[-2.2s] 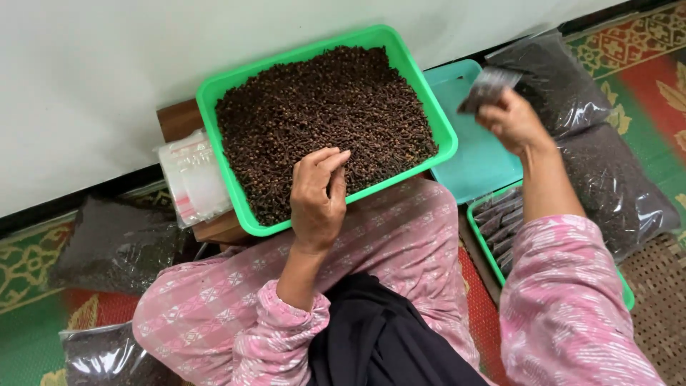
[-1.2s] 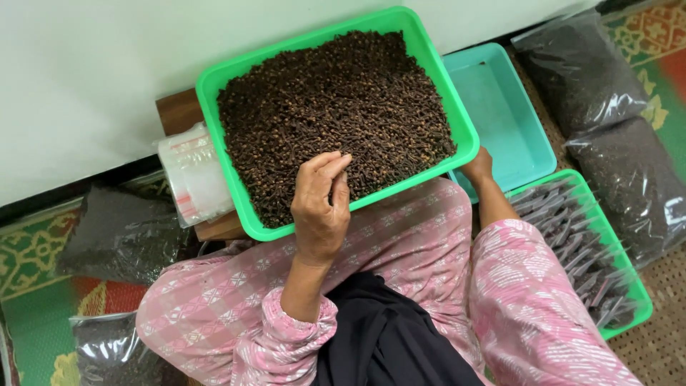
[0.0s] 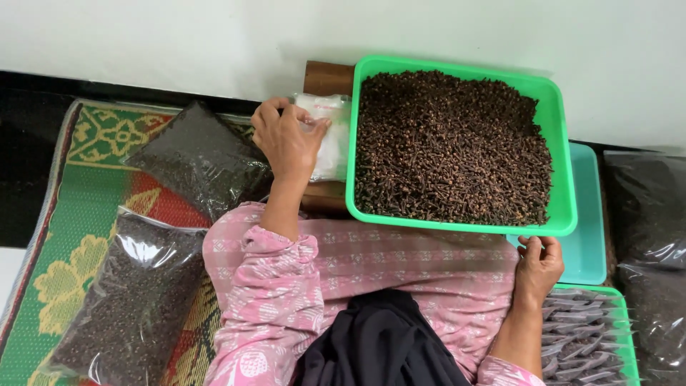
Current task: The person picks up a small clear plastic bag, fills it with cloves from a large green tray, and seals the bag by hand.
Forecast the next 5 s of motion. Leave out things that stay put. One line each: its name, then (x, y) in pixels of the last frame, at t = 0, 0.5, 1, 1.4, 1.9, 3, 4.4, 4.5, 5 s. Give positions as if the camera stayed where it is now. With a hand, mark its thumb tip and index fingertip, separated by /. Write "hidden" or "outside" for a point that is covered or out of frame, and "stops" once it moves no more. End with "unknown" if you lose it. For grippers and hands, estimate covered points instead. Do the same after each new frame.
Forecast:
small clear zip bag: (320, 120) (318, 120) (345, 118) (431, 139) (442, 170) (443, 171) (451, 156) (451, 154) (435, 133)
left hand: (327, 125)/(308, 126) (307, 119)/(306, 106) (344, 116)/(334, 123) (425, 155)/(402, 157) (451, 170)/(427, 167) (430, 144)/(431, 120) (480, 173)/(462, 149) (484, 169)/(463, 147) (470, 145)/(440, 127)
right hand: (534, 240)/(534, 236) (532, 239)/(530, 236) (557, 249)/(564, 240) (637, 222)/(653, 216) (458, 182)/(458, 164) (486, 182)/(466, 180) (454, 184)/(474, 179) (460, 177)/(468, 170) (508, 134)/(507, 111)

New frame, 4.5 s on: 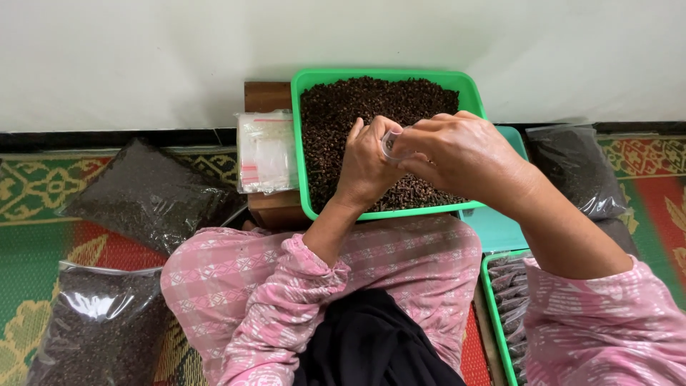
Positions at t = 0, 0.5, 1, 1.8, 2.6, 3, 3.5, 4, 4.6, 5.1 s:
small clear zip bag: (390, 145) (373, 128) (388, 113) (398, 112) (398, 111) (395, 112) (395, 114) (401, 113) (400, 112) (396, 113)
left hand: (421, 155)/(400, 137) (405, 135)/(377, 122) (413, 119)/(389, 108) stops
right hand: (401, 164)/(407, 156) (436, 123)/(432, 103) (425, 150)/(418, 134) (416, 110)/(407, 95) (474, 190)/(469, 148) (435, 197)/(436, 148) (414, 165)/(410, 138) (445, 103)/(438, 84) (451, 94)/(439, 74) (443, 146)/(430, 123)

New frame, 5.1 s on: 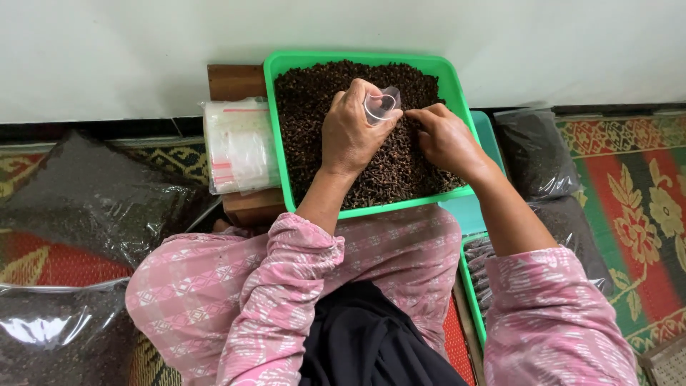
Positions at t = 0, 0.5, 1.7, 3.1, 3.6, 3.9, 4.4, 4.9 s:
right hand: (422, 139)/(410, 114) (392, 148)/(396, 132) (405, 118)/(398, 104) (422, 109)/(417, 93) (400, 93)/(386, 71) (441, 171)/(432, 130) (404, 177)/(402, 133) (400, 152)/(395, 136)

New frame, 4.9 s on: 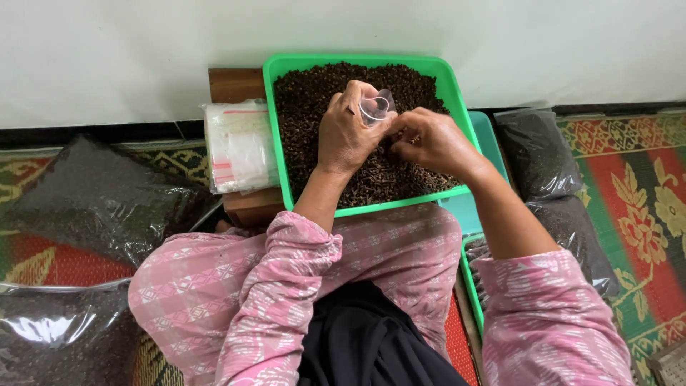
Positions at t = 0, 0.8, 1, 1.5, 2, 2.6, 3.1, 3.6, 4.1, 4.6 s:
small clear zip bag: (375, 108) (375, 108) (375, 107) (376, 108) (375, 106) (387, 96) (402, 97) (407, 105) (424, 118) (429, 133)
left hand: (397, 117)/(372, 98) (391, 119)/(373, 96) (397, 117)/(372, 100) (393, 117)/(373, 99) (392, 117)/(370, 94) (407, 128)/(372, 63) (402, 132)/(400, 103) (406, 134)/(405, 112) (392, 150)/(382, 110) (387, 152)/(384, 140)
right hand: (399, 150)/(393, 135) (396, 114)/(386, 94) (380, 148)/(382, 126) (413, 135)/(411, 125) (395, 106)/(380, 87) (409, 91)/(413, 88) (438, 92)/(439, 90) (439, 99)/(436, 92) (454, 115)/(455, 113) (469, 133)/(471, 133)

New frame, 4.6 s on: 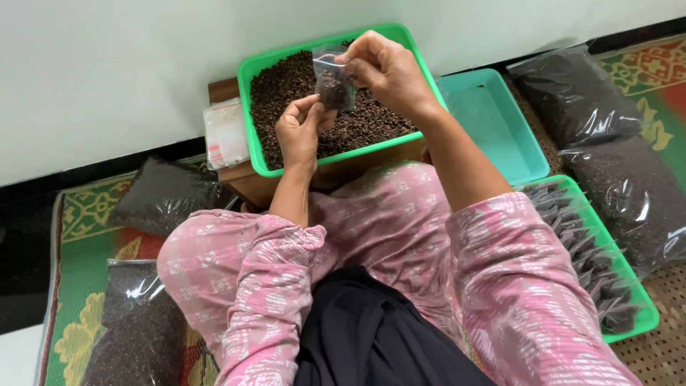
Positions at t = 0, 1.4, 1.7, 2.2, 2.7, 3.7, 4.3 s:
small clear zip bag: (334, 79) (308, 67) (311, 68) (327, 71) (335, 67) (353, 84) (354, 86)
left hand: (319, 107)/(318, 99) (299, 100)/(300, 86) (334, 92)/(311, 71) (340, 85)/(329, 76) (347, 79)/(337, 64) (353, 78)/(350, 75) (354, 76)/(352, 76)
right hand: (346, 66)/(346, 66) (316, 47)/(317, 40) (320, 47)/(320, 41) (338, 54)/(333, 48) (354, 60)/(354, 24) (365, 86)/(368, 63) (370, 85)/(373, 66)

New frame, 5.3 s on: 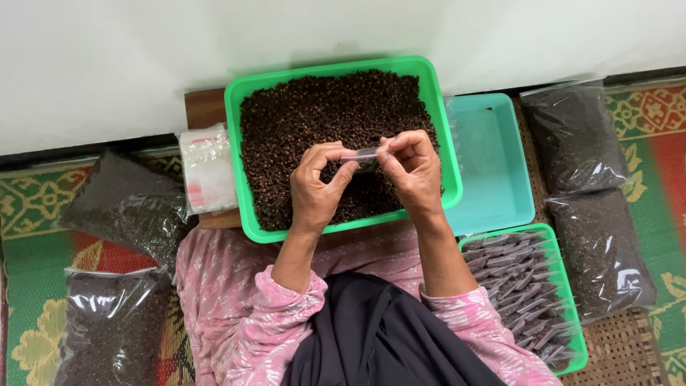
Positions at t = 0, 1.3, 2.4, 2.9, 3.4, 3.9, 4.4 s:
small clear zip bag: (362, 160) (358, 165) (356, 165) (353, 165) (356, 165) (426, 149) (458, 192)
left hand: (356, 161)/(352, 153) (355, 163)/(352, 164) (355, 164)/(352, 163) (354, 161)/(353, 164) (358, 162)/(355, 165) (373, 166)/(367, 137) (339, 177)/(351, 173)
right hand: (378, 156)/(393, 147) (370, 161)/(379, 142) (364, 161)/(378, 150) (361, 163)/(375, 151) (365, 164)/(374, 151) (448, 134)/(445, 132) (467, 189)/(467, 187)

